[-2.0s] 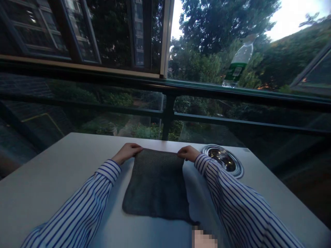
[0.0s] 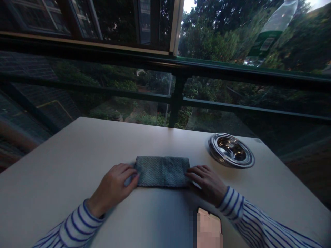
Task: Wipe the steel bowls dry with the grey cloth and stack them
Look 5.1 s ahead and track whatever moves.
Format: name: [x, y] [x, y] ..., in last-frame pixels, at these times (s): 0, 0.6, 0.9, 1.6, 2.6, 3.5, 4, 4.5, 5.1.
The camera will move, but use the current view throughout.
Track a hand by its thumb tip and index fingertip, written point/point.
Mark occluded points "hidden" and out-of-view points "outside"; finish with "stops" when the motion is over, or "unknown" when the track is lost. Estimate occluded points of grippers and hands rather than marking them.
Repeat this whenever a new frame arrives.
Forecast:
grey cloth: [162, 172] [163, 173] [170, 172] [173, 168] [169, 174] [172, 167] [172, 165] stops
left hand: [139, 175]/[139, 172] [155, 172]/[151, 157] [162, 175]/[161, 158] [163, 171]/[163, 163] [165, 215]/[164, 193] [164, 161]/[160, 149] [162, 157]/[158, 146] [166, 171]/[163, 159] [173, 179]/[172, 163]
right hand: [188, 181]/[183, 174] [174, 174]/[174, 157] [181, 165]/[179, 155] [190, 160]/[189, 159] [184, 200]/[181, 202] [179, 152]/[178, 151] [179, 150]/[179, 147] [179, 150]/[179, 146] [178, 176]/[174, 162]

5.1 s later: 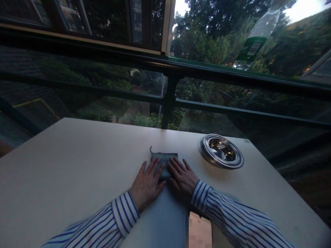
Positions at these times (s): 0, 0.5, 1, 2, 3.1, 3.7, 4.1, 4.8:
grey cloth: [164, 166] [165, 167] [165, 168] [163, 169] [174, 168] [224, 196] [222, 190] [222, 189]
left hand: [165, 182]/[165, 166] [167, 178]/[164, 161] [167, 175]/[163, 157] [158, 162]/[154, 149] [173, 159]/[173, 157] [210, 176]/[210, 178] [212, 173]/[208, 171] [226, 203]/[222, 179]
right hand: [170, 179]/[167, 164] [171, 175]/[170, 159] [171, 173]/[171, 157] [170, 158]/[170, 154] [194, 171]/[186, 167] unknown

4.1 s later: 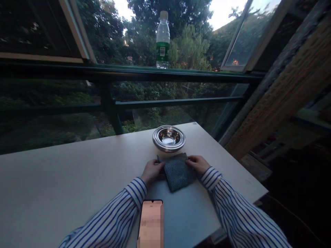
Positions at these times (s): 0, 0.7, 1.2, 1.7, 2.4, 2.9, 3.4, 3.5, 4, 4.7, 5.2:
smartphone with lit screen: [152, 227] [152, 227] [152, 227] [152, 227] [151, 240] [152, 229] [147, 211] stops
left hand: [166, 162]/[166, 161] [177, 182]/[175, 164] [173, 181]/[170, 163] [153, 176]/[152, 177] [142, 204]/[146, 206] [140, 202]/[145, 199] [134, 195]/[138, 190] [132, 196]/[135, 190] [130, 206]/[135, 195] [129, 206]/[134, 192] [129, 203]/[133, 191]
right hand: [183, 159]/[182, 157] [179, 173]/[177, 159] [180, 173]/[177, 160] [186, 197]/[182, 180] outside/[161, 238] outside/[162, 231] [165, 236]/[157, 216] [164, 233]/[156, 214] [161, 226]/[155, 213] [174, 185]/[173, 173] [173, 185]/[173, 173]

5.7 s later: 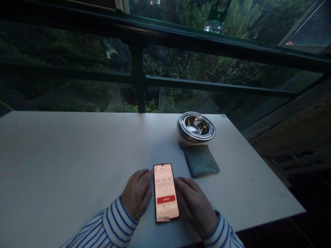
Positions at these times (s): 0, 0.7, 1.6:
right hand: [181, 193]/[174, 179] [180, 204]/[172, 197] [179, 209]/[170, 202]

